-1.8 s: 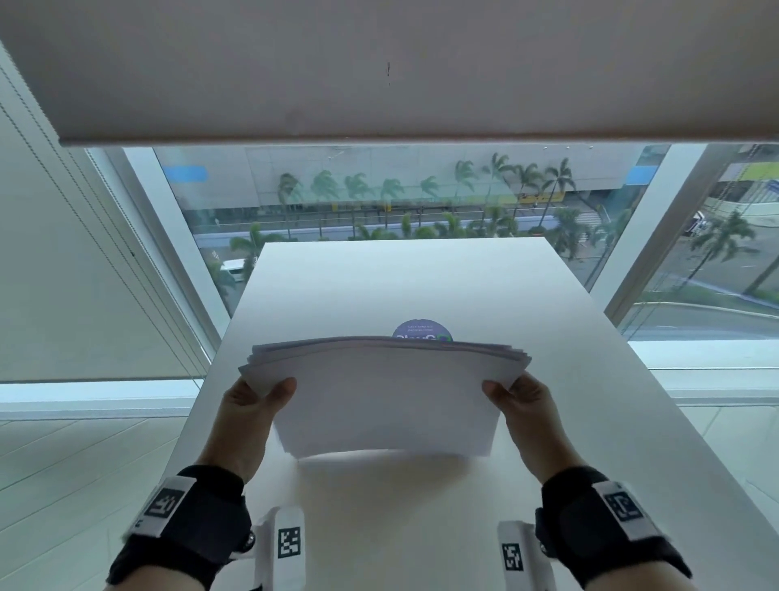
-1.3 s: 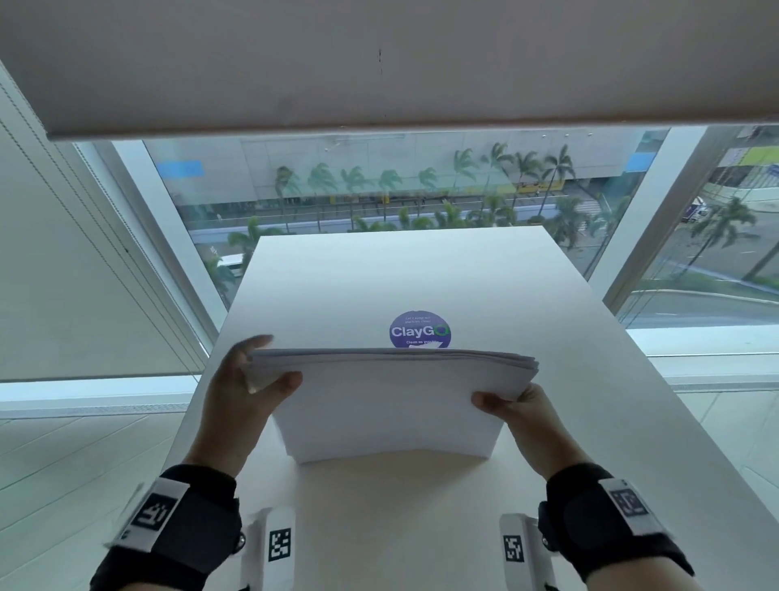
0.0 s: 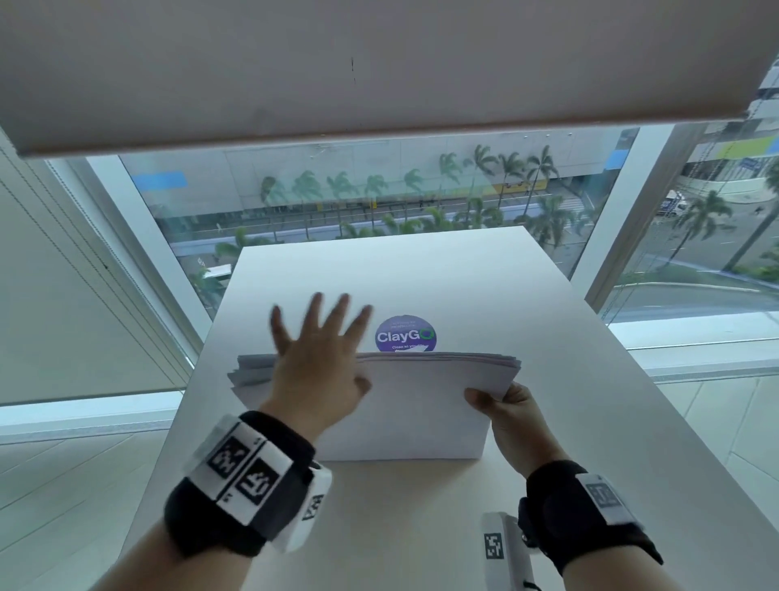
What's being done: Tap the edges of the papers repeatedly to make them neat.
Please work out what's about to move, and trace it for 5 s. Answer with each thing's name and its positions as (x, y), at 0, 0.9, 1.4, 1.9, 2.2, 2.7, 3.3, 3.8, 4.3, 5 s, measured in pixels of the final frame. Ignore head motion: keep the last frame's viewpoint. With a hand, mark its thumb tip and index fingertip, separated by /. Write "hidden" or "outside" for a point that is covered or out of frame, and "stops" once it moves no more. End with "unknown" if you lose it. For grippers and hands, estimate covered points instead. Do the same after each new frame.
stack of white papers: (383, 405) (382, 408) (382, 403) (384, 383) (381, 393) (363, 397) (392, 390) (402, 392) (376, 400) (381, 400)
left hand: (369, 369)/(371, 293) (283, 411)/(258, 348) (295, 400)/(284, 383) (297, 389)/(298, 378) (308, 402)/(300, 380) (302, 405)/(303, 386) (301, 404)/(303, 390) (310, 406)/(305, 393) (306, 406)/(306, 392) (308, 420)/(307, 393)
right hand: (473, 400)/(458, 382) (479, 408)/(463, 385) (472, 389)/(463, 367) (466, 380)/(459, 368) (470, 352)/(503, 316) (353, 389)/(336, 313) (292, 410)/(257, 334) (300, 396)/(259, 334) (415, 362)/(420, 291) (461, 394)/(462, 347)

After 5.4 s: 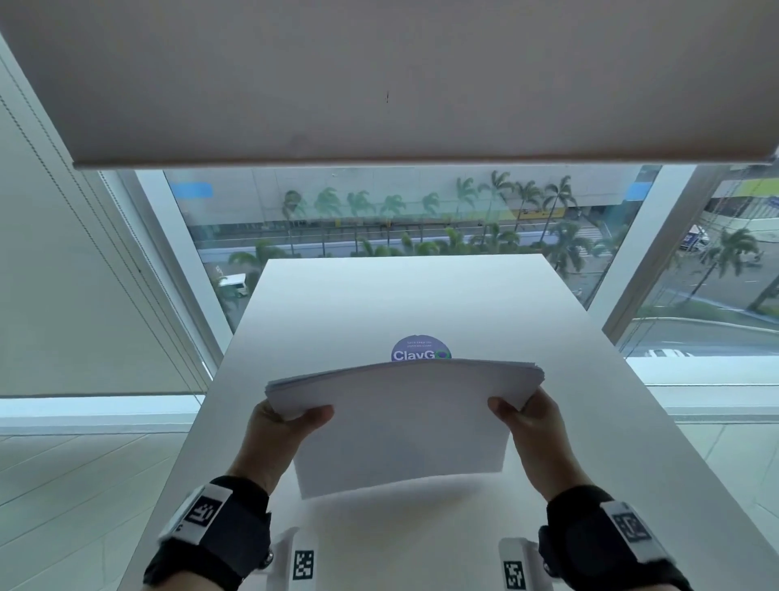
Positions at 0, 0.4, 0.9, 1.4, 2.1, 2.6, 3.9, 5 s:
stack of white papers: (404, 420) (400, 431) (395, 424) (389, 426) (405, 429) (390, 431) (401, 372) (388, 386)
left hand: (333, 412)/(324, 397) (331, 423)/(328, 403) (329, 419)/(327, 398) (328, 424)/(330, 401) (325, 434)/(331, 412) (327, 437)/(330, 420) (349, 372)/(346, 348) (316, 333)/(328, 331)
right hand: (491, 403)/(492, 387) (498, 402)/(537, 328) (454, 403)/(455, 338) (351, 406)/(346, 312) (329, 435)/(298, 346) (400, 410)/(374, 358) (464, 379)/(456, 367) (449, 368)/(451, 341)

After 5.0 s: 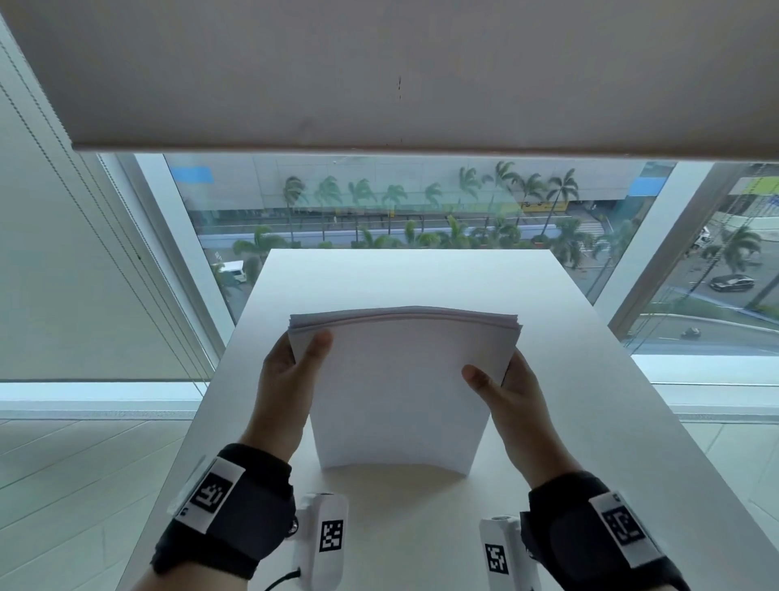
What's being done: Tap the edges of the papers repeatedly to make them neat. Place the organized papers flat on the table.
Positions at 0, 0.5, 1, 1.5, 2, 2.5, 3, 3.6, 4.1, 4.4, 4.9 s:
stack of white papers: (399, 389) (398, 392) (397, 399) (389, 403) (390, 407) (401, 399) (422, 413) (426, 414) (418, 414) (410, 424) (417, 415)
left hand: (327, 333)/(338, 329) (317, 310)/(319, 327) (355, 400)/(342, 359) (347, 401)/(351, 373) (345, 401)/(351, 376) (343, 391)/(341, 367) (347, 373)/(345, 351) (331, 351)/(343, 364) (351, 367)/(349, 356) (361, 389)/(362, 370) (355, 387)/(352, 378)
right hand: (463, 371)/(464, 342) (480, 352)/(478, 308) (473, 358)/(479, 308) (388, 382)/(374, 297) (351, 379)/(321, 312) (463, 390)/(456, 372) (506, 390)/(488, 362) (490, 372)/(498, 368) (460, 361)/(462, 351) (352, 352)/(366, 361) (500, 348)/(498, 356)

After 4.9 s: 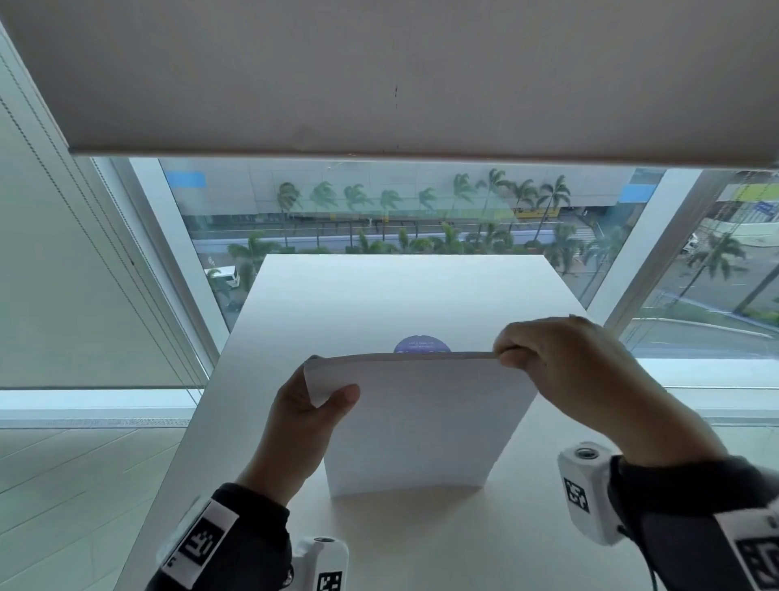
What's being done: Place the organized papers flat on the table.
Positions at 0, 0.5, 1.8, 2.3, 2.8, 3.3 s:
stack of white papers: (416, 420) (429, 379) (425, 406) (425, 411) (422, 418) (415, 384)
left hand: (355, 393)/(351, 383) (367, 351)/(360, 336) (338, 395)/(330, 375) (342, 431)/(344, 412) (344, 458)/(346, 448) (349, 404)/(350, 393)
right hand: (499, 353)/(497, 361) (459, 316)/(454, 315) (518, 403)/(519, 392) (516, 443)/(506, 426) (505, 462)/(500, 457) (495, 399)/(493, 394)

